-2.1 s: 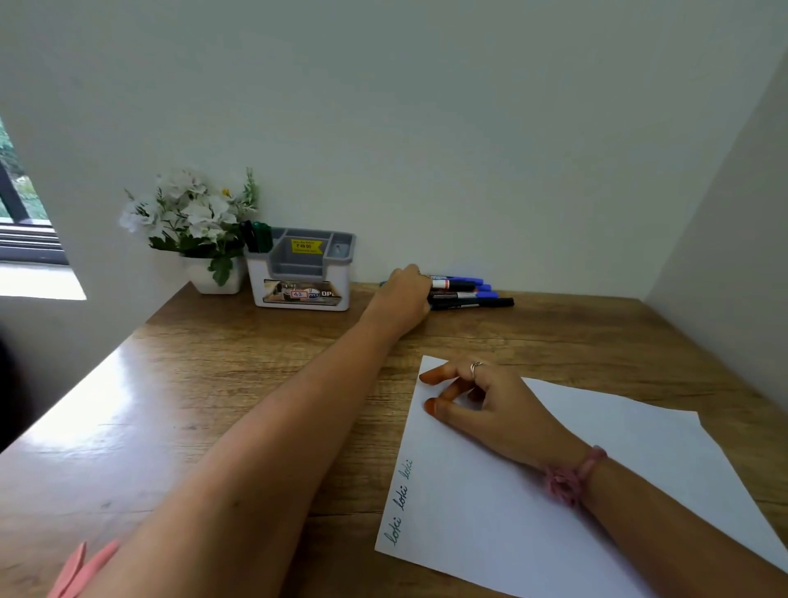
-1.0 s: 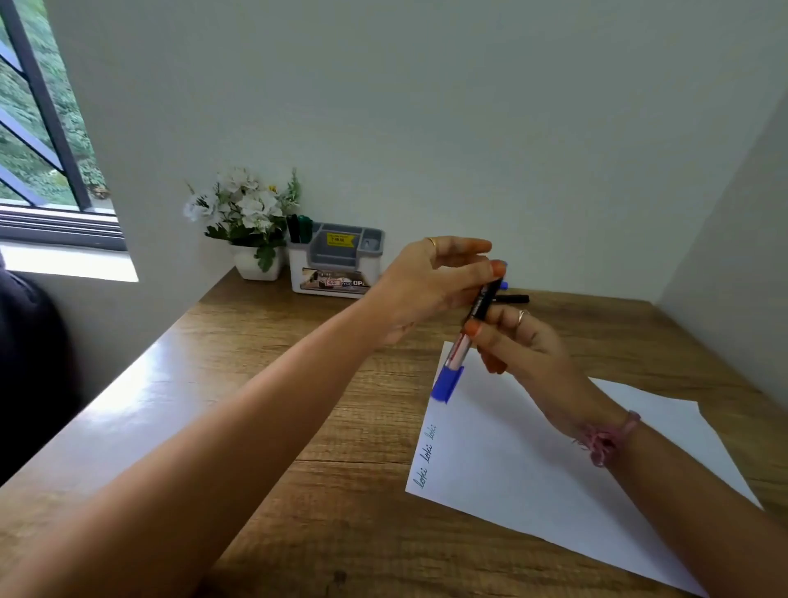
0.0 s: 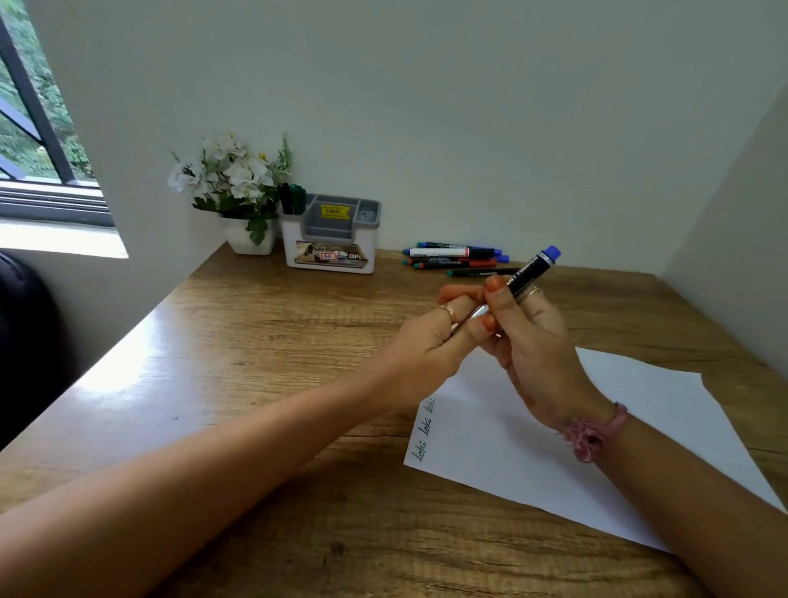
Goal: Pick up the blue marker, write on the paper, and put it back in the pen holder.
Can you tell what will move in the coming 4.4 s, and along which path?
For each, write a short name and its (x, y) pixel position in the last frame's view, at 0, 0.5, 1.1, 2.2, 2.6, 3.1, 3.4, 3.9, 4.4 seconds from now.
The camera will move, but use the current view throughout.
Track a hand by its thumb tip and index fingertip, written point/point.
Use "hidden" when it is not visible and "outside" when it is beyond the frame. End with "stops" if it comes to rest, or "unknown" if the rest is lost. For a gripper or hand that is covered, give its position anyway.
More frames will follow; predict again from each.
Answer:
blue-capped white and black marker: (502, 296) (505, 302) (483, 322) (479, 334) (482, 330) (481, 325) stops
left hand: (488, 314)/(501, 320) (429, 349)/(436, 331) (435, 367)/(447, 350) (434, 352)/(444, 345) (436, 354)/(442, 345) (434, 353)/(443, 344) (435, 350)/(445, 344) (435, 354)/(444, 345) (435, 357)/(442, 344)
right hand: (492, 282)/(459, 286) (502, 278)/(483, 292) (456, 355)/(446, 343) (447, 366)/(453, 360) (452, 361)/(455, 357) (446, 354)/(449, 353) (449, 355)/(453, 351) stops

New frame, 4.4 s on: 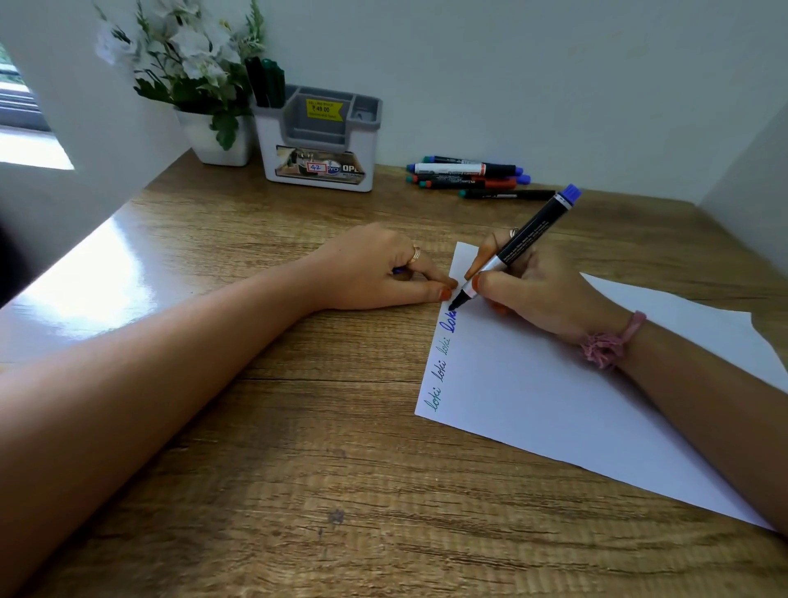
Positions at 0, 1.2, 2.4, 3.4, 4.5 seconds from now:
blue-capped white and black marker: (515, 248) (480, 230) (481, 234) (350, 92) (300, 87)
left hand: (449, 290)/(456, 275) (422, 245)/(414, 200) (435, 239)/(440, 209) (316, 35)/outside outside
right hand: (470, 285)/(477, 279) (491, 237)/(496, 214) (496, 235)/(513, 224) (479, 274)/(463, 264) (480, 274)/(462, 263)

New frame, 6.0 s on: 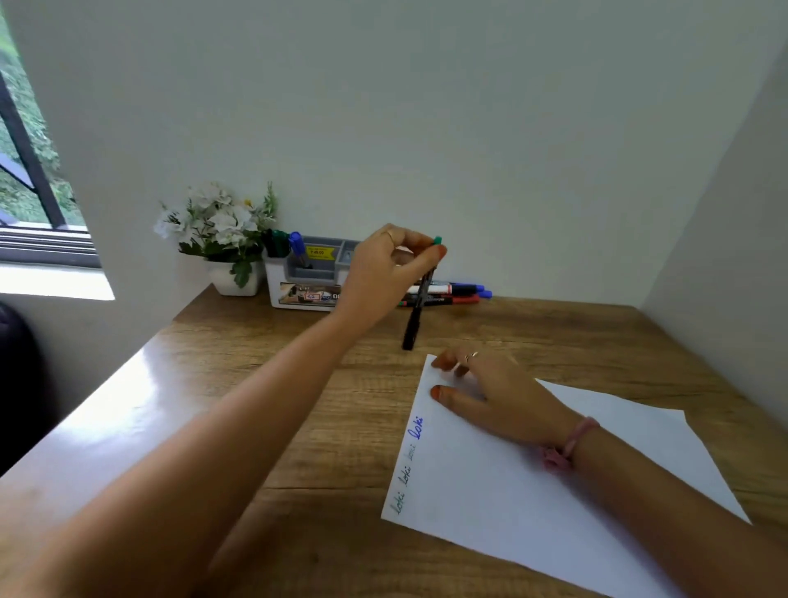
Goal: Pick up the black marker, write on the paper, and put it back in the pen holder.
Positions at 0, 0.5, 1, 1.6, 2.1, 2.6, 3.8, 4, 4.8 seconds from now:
slim black marker with teal end: (421, 295) (481, 315) (499, 306) (496, 307) (486, 364) (465, 345) stops
left hand: (440, 248)/(432, 247) (479, 310)/(477, 325) (484, 321)/(497, 319) (458, 335)/(442, 324) (406, 395)/(416, 393) (407, 393)/(427, 380) stops
right hand: (431, 386)/(429, 367) (481, 309)/(469, 314) (488, 307)/(467, 301) (486, 299)/(472, 299) (459, 369)/(434, 380) (437, 383)/(433, 381) (434, 380)/(431, 380) stops

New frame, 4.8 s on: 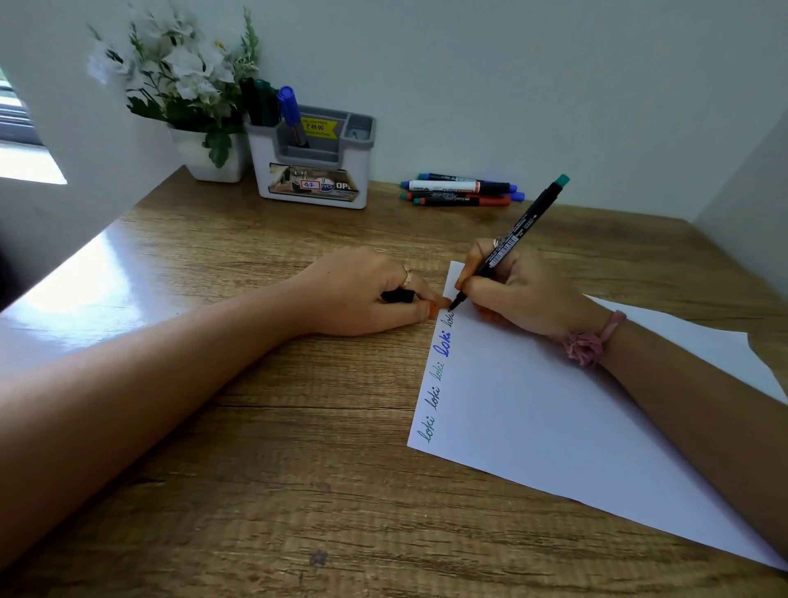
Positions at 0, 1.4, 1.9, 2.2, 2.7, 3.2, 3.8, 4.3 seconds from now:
slim black marker with teal end: (510, 242) (480, 258) (443, 247) (444, 248) (378, 164) (304, 12) (320, 99) (313, 99)
left hand: (433, 302)/(453, 291) (423, 270)/(426, 267) (403, 249)/(416, 231) (404, 251)/(416, 230) (337, 145)/(328, 121) outside (325, 62)/(318, 46) (331, 44)/(314, 39)
right hand: (462, 283)/(466, 283) (455, 268)/(443, 244) (461, 251)/(472, 249) (460, 251)/(464, 253) (454, 288)/(436, 262) stops

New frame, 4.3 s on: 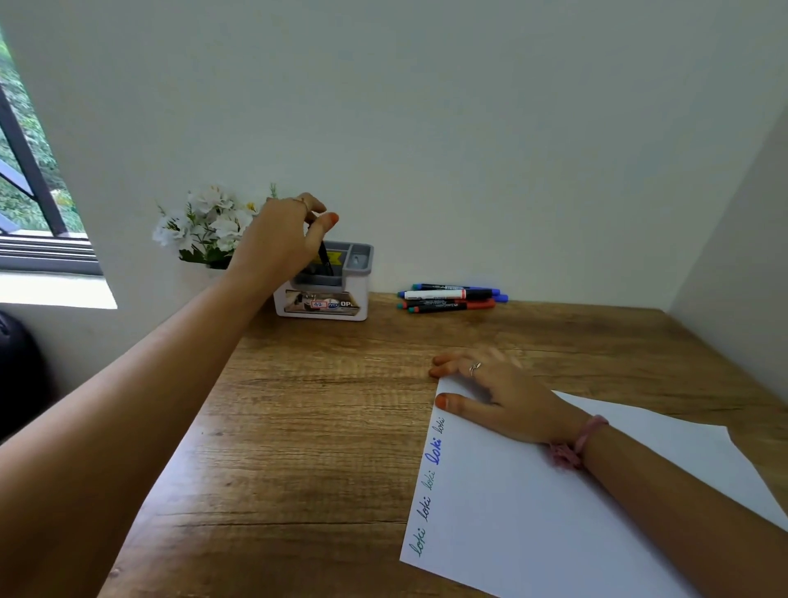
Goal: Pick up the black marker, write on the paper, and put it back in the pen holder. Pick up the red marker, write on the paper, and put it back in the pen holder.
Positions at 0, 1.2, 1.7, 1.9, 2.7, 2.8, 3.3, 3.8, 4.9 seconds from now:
red-capped black marker: (452, 306) (450, 307) (466, 333) (513, 288) (490, 310) (490, 310) (508, 298) (512, 332) (483, 346)
left hand: (334, 210)/(322, 203) (424, 299)/(420, 291) (504, 283)/(501, 267) (503, 297)/(485, 290) (477, 326)/(443, 366) (479, 324)/(441, 368) (485, 342)/(430, 376) (434, 389)/(416, 371) (445, 389)/(419, 378)
right hand: (443, 395)/(425, 369) (443, 395)/(430, 371) (462, 329)/(454, 331) (498, 296)/(484, 299) (472, 314)/(447, 308) (473, 313)/(448, 302) (497, 293)/(479, 293) (476, 338)/(493, 331) (450, 385)/(450, 385)

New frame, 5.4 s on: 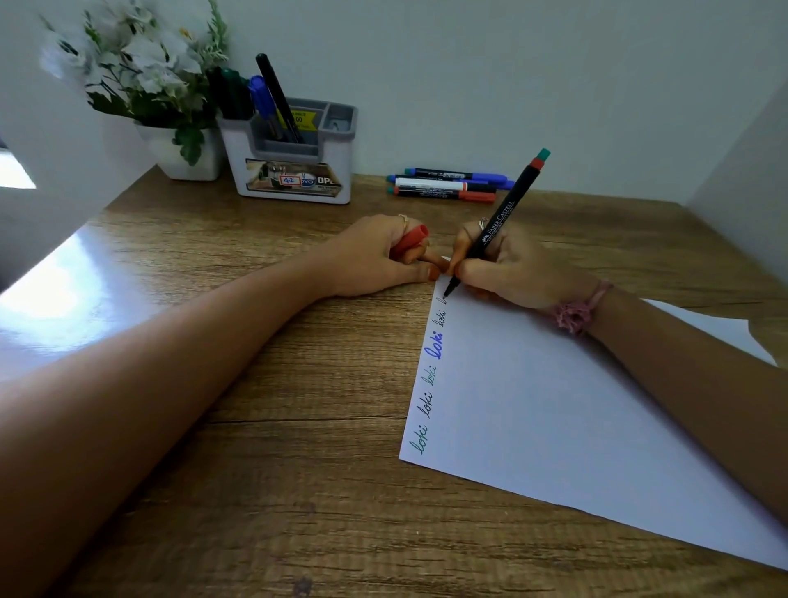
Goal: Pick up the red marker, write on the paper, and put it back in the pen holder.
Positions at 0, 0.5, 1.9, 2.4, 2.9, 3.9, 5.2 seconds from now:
red-capped black marker: (497, 223) (497, 219) (548, 175) (514, 199) (471, 214) (446, 210) (282, 51)
left hand: (437, 270)/(409, 265) (435, 270)/(409, 265) (425, 247)/(412, 254) (413, 233)/(410, 241) (426, 225)/(431, 216) (408, 210)/(417, 179) outside
right hand: (452, 267)/(454, 269) (445, 266)/(453, 263) (485, 196)/(479, 201) (466, 203)/(478, 202) (479, 204)/(450, 206) (464, 218)/(456, 221) (450, 257)/(441, 239)

